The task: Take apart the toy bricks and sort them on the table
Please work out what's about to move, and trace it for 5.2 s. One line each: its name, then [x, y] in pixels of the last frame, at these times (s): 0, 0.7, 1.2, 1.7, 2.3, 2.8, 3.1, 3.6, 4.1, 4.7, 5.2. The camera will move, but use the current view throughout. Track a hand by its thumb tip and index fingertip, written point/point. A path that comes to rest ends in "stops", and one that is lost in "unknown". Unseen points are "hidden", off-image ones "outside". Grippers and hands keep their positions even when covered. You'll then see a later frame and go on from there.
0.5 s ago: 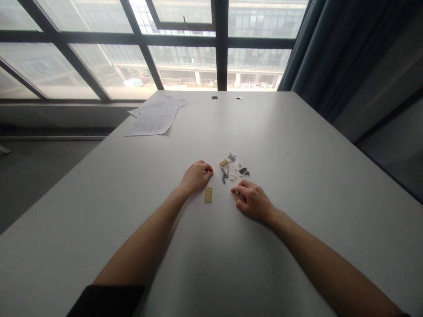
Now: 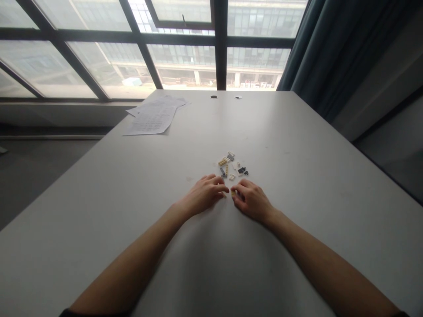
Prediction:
small tan plate: [233, 194] [231, 195] [230, 195] [228, 196] [227, 195] [226, 197] [223, 195] stops

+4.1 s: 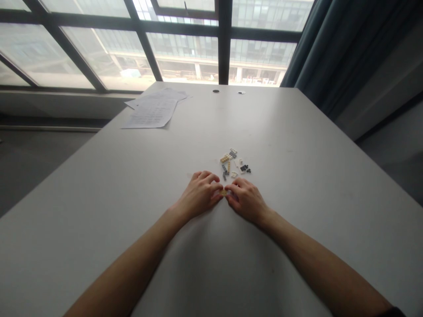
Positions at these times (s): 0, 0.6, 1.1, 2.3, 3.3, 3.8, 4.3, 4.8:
tan rectangular brick: [224, 158] [224, 158] [224, 158] [223, 159] [234, 180] [235, 179] [234, 180] [238, 182]
left hand: [223, 194]/[222, 192] [222, 194]/[222, 192] [222, 195]/[222, 192] [221, 162]/[220, 157] [232, 182]/[230, 181] [231, 183]/[229, 183] [232, 189]/[238, 187] [233, 188]/[238, 182]
right hand: [228, 196]/[225, 191] [228, 196]/[225, 190] [228, 196]/[225, 190] [236, 187]/[232, 185] [239, 182]/[237, 176] [238, 183]/[241, 178] [235, 188]/[236, 179] [241, 183]/[239, 181]

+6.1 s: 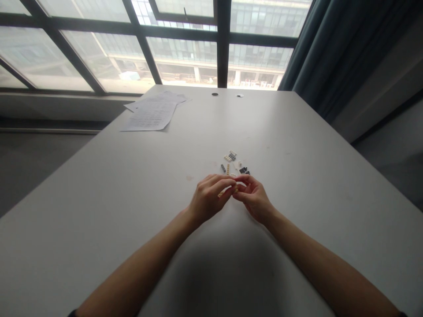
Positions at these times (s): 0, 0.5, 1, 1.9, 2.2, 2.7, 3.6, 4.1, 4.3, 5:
left hand: [234, 189]/[237, 186] [233, 187]/[234, 181] [228, 186]/[233, 186] [231, 188]/[235, 184] [232, 188]/[230, 188] [229, 186]/[228, 190] [234, 188]/[227, 186] [236, 190]/[228, 187] [236, 190]/[227, 188] [225, 185]/[223, 182]
right hand: [234, 196]/[237, 182] [236, 189]/[240, 182] [238, 184]/[239, 182] [240, 183]/[241, 181] [240, 184]/[241, 181] [234, 193]/[236, 188] [235, 188]/[237, 179] [239, 184]/[239, 177] [238, 185]/[239, 178] [236, 193]/[237, 182]

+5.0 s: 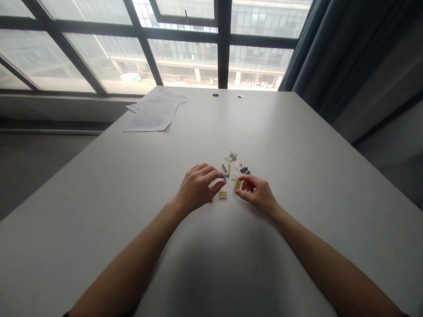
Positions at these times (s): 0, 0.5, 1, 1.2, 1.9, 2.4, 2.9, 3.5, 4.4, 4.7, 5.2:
tan rectangular brick: [237, 185] [233, 193] stops
gray narrow brick: [224, 168] [224, 168] [224, 168] [224, 168] [224, 168] [224, 167] [239, 179] [241, 180] [237, 181] [237, 180] [239, 177]
left hand: [225, 184]/[224, 181] [231, 200]/[231, 191] [231, 199]/[231, 191] [231, 199]/[229, 189] [217, 172]/[220, 166] [226, 168]/[223, 164] [239, 184]/[241, 177] [238, 184]/[241, 178] [234, 178]/[238, 176] [234, 178]/[240, 177] [234, 179]/[234, 178]
right hand: [237, 192]/[238, 181] [233, 199]/[231, 191] [232, 199]/[231, 191] [232, 201]/[231, 189] [256, 178]/[257, 174] [254, 176]/[254, 174] [241, 181]/[242, 180] [244, 181]/[244, 180] [238, 187]/[242, 184] [236, 189]/[241, 185] [245, 180]/[245, 179]

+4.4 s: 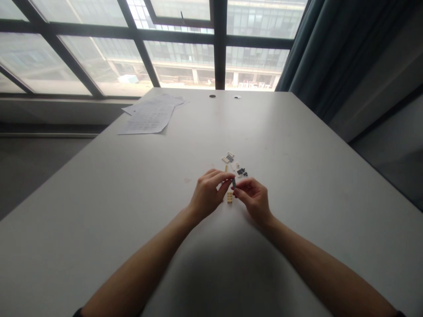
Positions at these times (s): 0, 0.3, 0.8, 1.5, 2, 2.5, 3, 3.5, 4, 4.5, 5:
gray narrow brick: [233, 184] [233, 184] [235, 181] [237, 184] [237, 186] [233, 187] [234, 194] [234, 197] stops
left hand: [231, 181]/[235, 179] [230, 181]/[237, 179] [231, 182]/[231, 181] [232, 182]/[232, 181] [234, 184]/[234, 183] [234, 182]/[235, 183] [231, 202]/[229, 189] [229, 204]/[228, 195] [229, 204]/[229, 194] [230, 206]/[231, 191] [223, 170]/[218, 173]
right hand: [235, 190]/[238, 187] [233, 192]/[237, 188] [241, 183]/[242, 181] [243, 180]/[240, 181] [242, 181]/[237, 190] [234, 193]/[233, 179] [237, 199]/[235, 189] [237, 202]/[235, 194] [235, 204]/[233, 195] [233, 207]/[232, 192] [238, 193]/[237, 183]

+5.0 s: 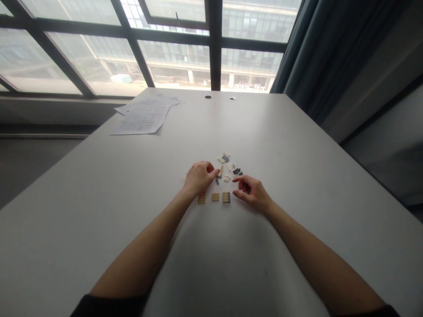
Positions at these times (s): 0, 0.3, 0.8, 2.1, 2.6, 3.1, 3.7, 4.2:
long thin tan plate: [222, 171] [222, 170] [224, 172] [226, 185] [225, 187] [223, 186] [232, 191] [231, 188]
left hand: [219, 171]/[214, 173] [224, 168]/[219, 170] [221, 173]/[220, 177] [223, 188]/[221, 186] [220, 186]/[219, 186] [220, 185]/[219, 182] [230, 198]/[229, 197] [227, 193]/[228, 196]
right hand: [235, 193]/[234, 183] [235, 193]/[233, 185] [237, 188]/[236, 182] [232, 188]/[234, 185] [230, 191]/[233, 189] [226, 197]/[230, 192] [236, 184]/[238, 187] [237, 181]/[238, 191]

